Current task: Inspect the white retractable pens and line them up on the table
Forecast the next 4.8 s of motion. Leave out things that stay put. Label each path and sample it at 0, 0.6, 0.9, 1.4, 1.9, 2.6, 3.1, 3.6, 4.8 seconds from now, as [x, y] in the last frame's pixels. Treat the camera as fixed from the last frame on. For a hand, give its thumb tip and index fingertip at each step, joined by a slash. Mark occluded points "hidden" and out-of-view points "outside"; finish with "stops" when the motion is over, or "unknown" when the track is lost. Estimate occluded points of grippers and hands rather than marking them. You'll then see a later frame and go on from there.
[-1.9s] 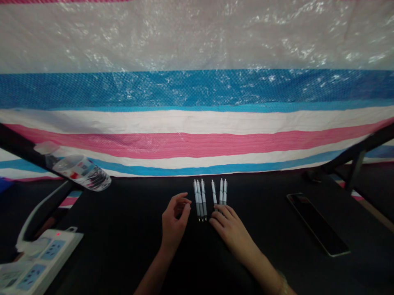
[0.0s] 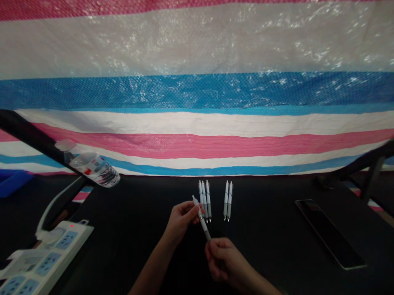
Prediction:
white retractable pen with grey grip: [202, 220] [201, 228] [203, 224] [201, 221] [201, 223] [200, 223] [195, 221] [194, 221] [199, 223]
left hand: [200, 206]/[202, 208] [200, 208]/[201, 211] [203, 210]/[202, 212] [199, 204]/[200, 204] [198, 204]/[199, 203] [196, 203]/[198, 202] [187, 197]/[188, 196] [185, 197]/[186, 196] [197, 206]/[196, 207]
right hand: [208, 239]/[207, 258] [209, 241]/[192, 254] [205, 240]/[206, 256] [208, 235]/[201, 244] [207, 236]/[202, 245] [207, 239]/[202, 244] [203, 260]/[207, 253] [203, 260]/[207, 253] [207, 237]/[203, 246]

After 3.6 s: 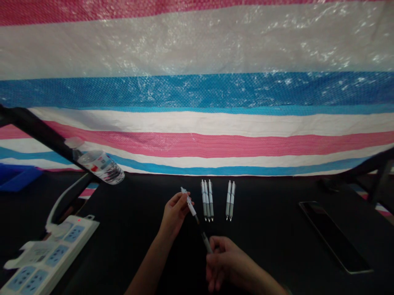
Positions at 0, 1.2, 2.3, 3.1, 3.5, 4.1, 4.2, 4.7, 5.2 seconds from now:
white retractable pen with grey grip: [196, 219] [201, 221] [202, 221] [199, 219] [198, 218] [197, 215] [194, 213] [201, 200] [201, 200]
left hand: [188, 195]/[189, 195] [200, 204]/[198, 206] [201, 207]/[200, 208] [198, 201]/[193, 193] [196, 200]/[190, 190] [193, 197]/[187, 191] [191, 196]/[185, 189] [194, 198]/[190, 187] [194, 203]/[194, 195]
right hand: [205, 258]/[209, 251] [209, 235]/[205, 245] [209, 236]/[207, 248] [209, 240]/[201, 239] [211, 247]/[201, 240] [211, 250]/[200, 244] [210, 252]/[200, 248] [206, 255]/[200, 254] [231, 222]/[220, 210]

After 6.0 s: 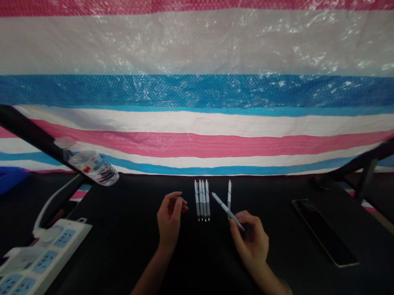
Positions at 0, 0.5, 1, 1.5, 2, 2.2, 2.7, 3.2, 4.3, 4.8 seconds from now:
white retractable pen with grey grip: [228, 211] [197, 219] [198, 225] [198, 221] [197, 225] [197, 225] [196, 224] [197, 226] [198, 228] [199, 229]
left hand: [182, 198]/[181, 194] [194, 207]/[194, 205] [196, 214]/[193, 213] [195, 206]/[195, 205] [194, 204]/[194, 203] [194, 204]/[194, 203] [194, 204]/[193, 202] [194, 204]/[193, 202] [195, 209]/[191, 209] [195, 210]/[193, 210]
right hand: [232, 223]/[236, 223] [206, 236]/[202, 236] [202, 243]/[202, 259] [205, 238]/[200, 244] [203, 241]/[199, 247] [204, 239]/[199, 248] [203, 243]/[201, 250] [203, 244]/[200, 254] [200, 254]/[206, 251] [204, 241]/[202, 257]

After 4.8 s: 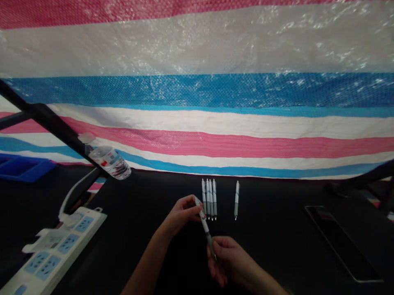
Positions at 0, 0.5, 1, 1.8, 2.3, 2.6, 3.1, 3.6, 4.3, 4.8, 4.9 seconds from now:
white retractable pen with grey grip: [206, 227] [204, 223] [204, 224] [204, 222] [204, 221] [206, 220] [206, 214] [202, 213] [200, 212] [201, 197] [202, 197]
left hand: [203, 208]/[201, 207] [198, 205]/[197, 204] [199, 206]/[198, 204] [199, 206]/[198, 204] [198, 206]/[198, 204] [199, 206]/[199, 205] [204, 203]/[205, 192] [203, 201]/[197, 188] [200, 200]/[195, 188] [201, 197]/[200, 186] [202, 200]/[204, 192]
right hand: [211, 239]/[208, 255] [210, 240]/[209, 248] [212, 235]/[207, 249] [213, 232]/[209, 254] [215, 232]/[214, 261] [216, 233]/[219, 260] [217, 227]/[207, 241] [216, 227]/[211, 229] stops

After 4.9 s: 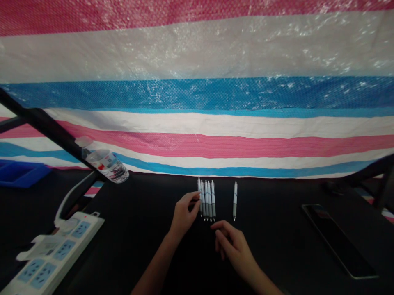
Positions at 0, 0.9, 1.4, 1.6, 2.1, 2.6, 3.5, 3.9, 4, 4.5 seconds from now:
white retractable pen with grey grip: [235, 201] [235, 201] [219, 205] [206, 212] [202, 234] [201, 228] [200, 229] [200, 229] [200, 229] [195, 224]
left hand: [201, 201]/[203, 194] [203, 219]/[208, 224] [205, 206]/[204, 197] [202, 204]/[205, 203] [200, 219]/[202, 222] [200, 216]/[200, 219] [198, 213]/[199, 217] [198, 213]/[199, 217] [198, 214]/[199, 217] [186, 195]/[187, 200]
right hand: [215, 229]/[210, 231] [232, 212]/[237, 221] [226, 221]/[228, 236] [218, 232]/[220, 250] [209, 252]/[199, 274] [208, 241]/[201, 255] [208, 246]/[205, 251] [208, 247]/[204, 251] [208, 246]/[202, 255] [204, 266]/[209, 261]

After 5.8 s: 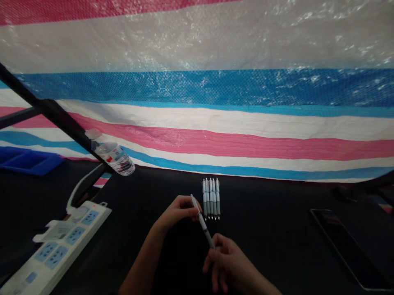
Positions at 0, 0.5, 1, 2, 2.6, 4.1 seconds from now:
white retractable pen with grey grip: [203, 224] [204, 223] [204, 224] [203, 213] [201, 210] [203, 202]
left hand: [201, 210]/[201, 212] [203, 211]/[203, 213] [204, 212]/[203, 213] [204, 202]/[202, 185] [202, 197]/[198, 184] [203, 206]/[204, 193]
right hand: [209, 245]/[208, 249] [213, 236]/[207, 248] [207, 247]/[209, 250] [218, 229]/[210, 232] [216, 227]/[212, 232] [229, 216]/[225, 214]

